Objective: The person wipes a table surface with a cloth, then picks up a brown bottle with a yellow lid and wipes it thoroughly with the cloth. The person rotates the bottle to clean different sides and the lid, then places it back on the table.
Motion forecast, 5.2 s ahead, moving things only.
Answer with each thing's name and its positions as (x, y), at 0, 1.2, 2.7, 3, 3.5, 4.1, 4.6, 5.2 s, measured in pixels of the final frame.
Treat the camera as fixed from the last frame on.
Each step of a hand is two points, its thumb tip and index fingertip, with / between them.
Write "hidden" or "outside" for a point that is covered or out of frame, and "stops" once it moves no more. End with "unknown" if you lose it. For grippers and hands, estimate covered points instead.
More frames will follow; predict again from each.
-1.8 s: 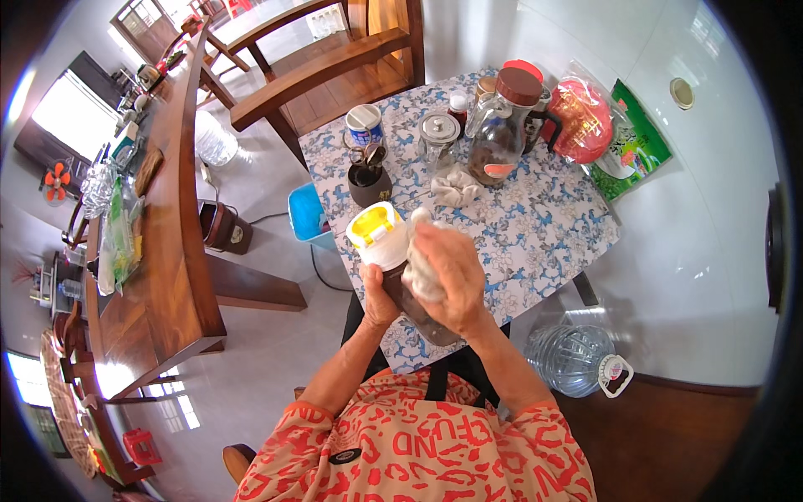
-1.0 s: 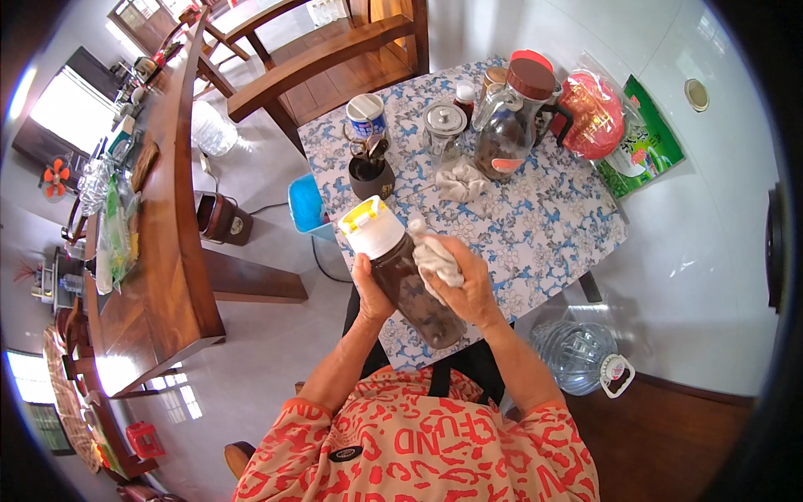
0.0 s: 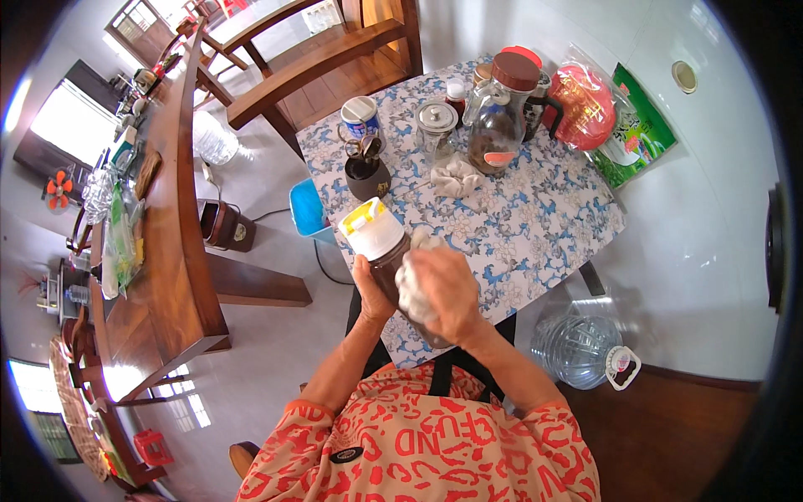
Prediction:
brown bottle with yellow and white lid: (393, 269) (387, 262) (441, 314) (435, 307) (438, 287) (413, 275) (434, 296) (417, 283)
beige cloth: (415, 280) (411, 301) (489, 294) (472, 297) (507, 259) (504, 241) (438, 244) (451, 264)
left hand: (349, 252)/(388, 230) (395, 280)/(403, 252) (463, 347)/(462, 274) (457, 345)/(455, 269) (443, 328)/(440, 248) (412, 282)/(400, 230) (438, 328)/(439, 258) (438, 306)/(425, 238)
right hand: (407, 293)/(415, 264) (404, 312)/(414, 282) (469, 300)/(476, 257) (472, 327)/(452, 276) (499, 279)/(509, 261) (510, 247)/(509, 234) (461, 256)/(445, 234) (443, 311)/(441, 284)

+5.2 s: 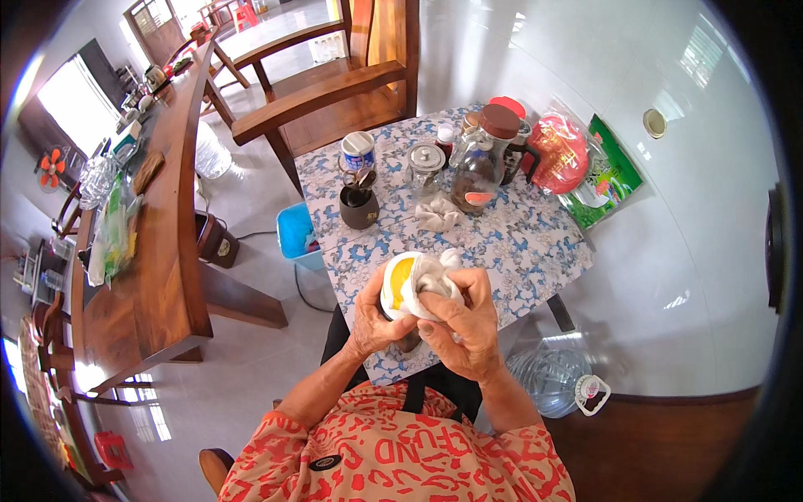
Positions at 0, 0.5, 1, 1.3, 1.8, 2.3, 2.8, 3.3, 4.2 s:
brown bottle with yellow and white lid: (400, 299) (420, 312) (419, 318) (410, 299) (392, 317) (390, 322) (390, 320) (400, 324) (401, 337)
beige cloth: (434, 279) (459, 281) (439, 280) (440, 300) (405, 260) (405, 279) (407, 278) (411, 266) (421, 270)
left hand: (419, 318)/(409, 261) (435, 343)/(433, 277) (431, 346)/(431, 281) (416, 326)/(406, 265) (354, 290)/(382, 259) (359, 291)/(387, 261) (345, 275)/(382, 255) (360, 278)/(394, 259) (372, 275)/(404, 269)
right hand: (425, 318)/(424, 295) (450, 326)/(444, 306) (440, 308)/(432, 284) (452, 281)/(441, 261) (414, 277)/(410, 256) (406, 305)/(402, 277) (409, 302)/(403, 273) (419, 283)/(415, 254) (420, 293)/(414, 263)

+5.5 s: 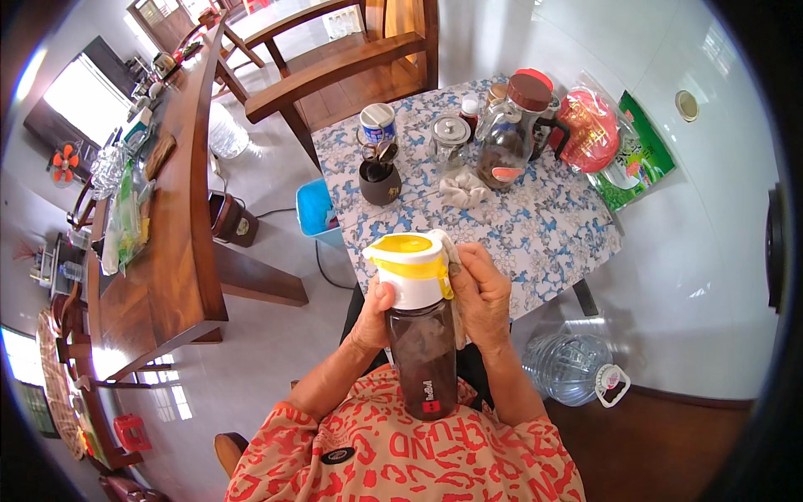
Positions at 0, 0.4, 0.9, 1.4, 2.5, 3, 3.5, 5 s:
brown bottle with yellow and white lid: (420, 328) (418, 329) (417, 318) (408, 308) (383, 276) (375, 265) stops
beige cloth: (450, 266) (462, 276) (450, 280) (442, 276) (437, 278) (452, 283) (447, 288) (449, 280)
left hand: (383, 288)/(422, 255) (382, 279)/(421, 251) (369, 265)/(406, 243) (369, 256)/(396, 236) (304, 240)/(355, 220) (308, 233)/(338, 206) (328, 238)/(345, 209) (303, 230)/(336, 211)
right hand: (451, 269)/(446, 256) (446, 298)/(440, 276) (444, 305)/(445, 281) (431, 311)/(424, 286) (413, 336)/(432, 283) (435, 341)/(443, 279) (432, 318)/(464, 267) (423, 324)/(452, 275)

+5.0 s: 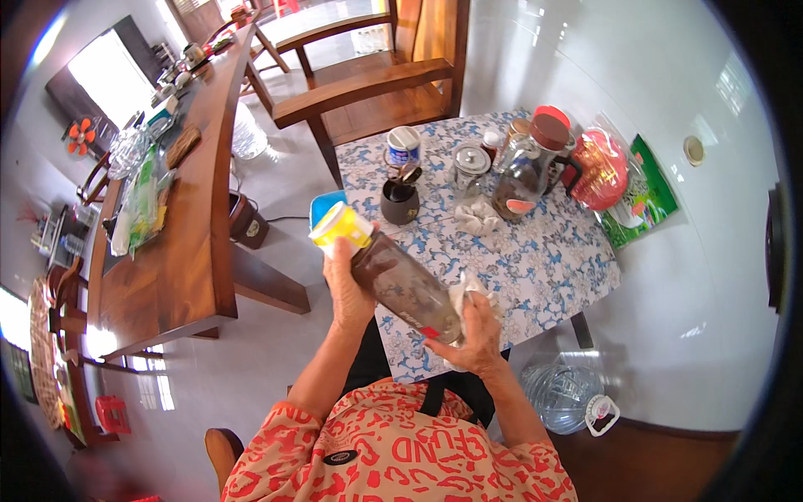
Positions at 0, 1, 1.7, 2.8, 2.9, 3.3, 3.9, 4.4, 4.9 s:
brown bottle with yellow and white lid: (390, 275) (384, 280) (400, 306) (397, 292) (398, 293) (393, 287) (388, 281) (404, 289) (395, 267)
small white cloth: (477, 217) (478, 216) (457, 238) (390, 262) (395, 252) (400, 264) (426, 262) (421, 258) (407, 249)
left hand: (328, 239)/(359, 224) (317, 233)/(366, 225) (348, 238)/(399, 237) (360, 254)/(385, 236) (359, 255)/(386, 236) (347, 251)/(374, 233) (313, 246)/(370, 226) (365, 264)/(380, 239) (380, 250)/(399, 228)
right hand: (429, 340)/(462, 296) (479, 234)/(483, 230) (478, 235)/(469, 209) (393, 275)/(398, 223) (399, 256)/(402, 218) (400, 285)/(411, 233) (419, 272)/(417, 266) (425, 242)/(415, 221) (404, 274)/(428, 226)

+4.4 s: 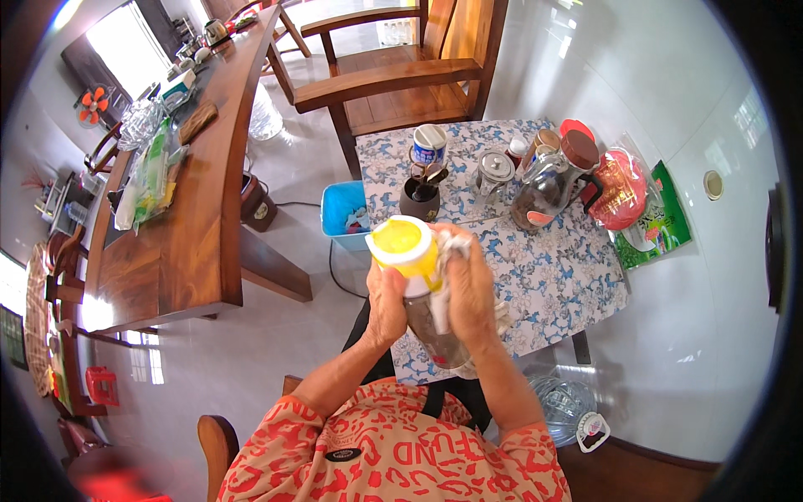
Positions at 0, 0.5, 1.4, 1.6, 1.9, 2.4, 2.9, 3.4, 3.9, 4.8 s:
brown bottle with yellow and white lid: (420, 294) (414, 270) (426, 301) (424, 337) (414, 235) (426, 341) (432, 309) (413, 242) (415, 232) (407, 235)
small white cloth: (447, 266) (434, 256) (460, 246) (411, 260) (401, 283) (408, 256) (457, 245) (410, 281) (411, 271) (409, 264)
left hand: (384, 265)/(400, 239) (401, 252)/(422, 231) (398, 252)/(410, 230) (407, 256)/(412, 230) (378, 248)/(410, 229) (415, 260)/(412, 234) (425, 261)/(427, 235) (392, 253)/(428, 244) (407, 248)/(415, 225) (398, 240)/(405, 220)
right hand: (450, 249)/(441, 226) (425, 279)/(455, 234) (435, 268)/(452, 224) (413, 283)/(434, 227) (402, 318)/(401, 272) (410, 287)/(423, 235) (448, 274)/(453, 236) (411, 320)/(407, 284) (418, 295)/(423, 252) (409, 291)/(418, 250)

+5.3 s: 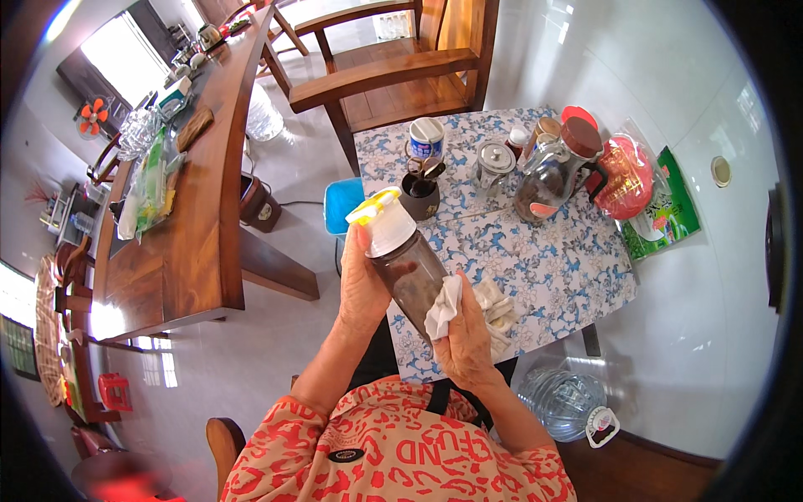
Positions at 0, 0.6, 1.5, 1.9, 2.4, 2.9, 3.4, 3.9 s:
brown bottle with yellow and white lid: (406, 269) (399, 273) (391, 249) (382, 251) (404, 283) (398, 267) (405, 263) (421, 281)
small white cloth: (444, 306) (420, 257) (461, 304) (435, 314) (433, 260) (427, 302) (453, 266) (461, 250)
left hand: (347, 224)/(384, 209) (361, 231)/(386, 212) (385, 239)/(356, 216) (392, 261)/(375, 231) (412, 304)/(406, 255) (400, 287)/(400, 245) (406, 286)/(407, 236) (423, 315)/(420, 257)
right hand: (430, 328)/(449, 287) (415, 288)/(426, 238) (426, 338)/(456, 282) (420, 335)/(445, 292) (446, 264)/(426, 236) (409, 320)/(438, 261) (451, 268)/(427, 282) (459, 257)/(432, 270)

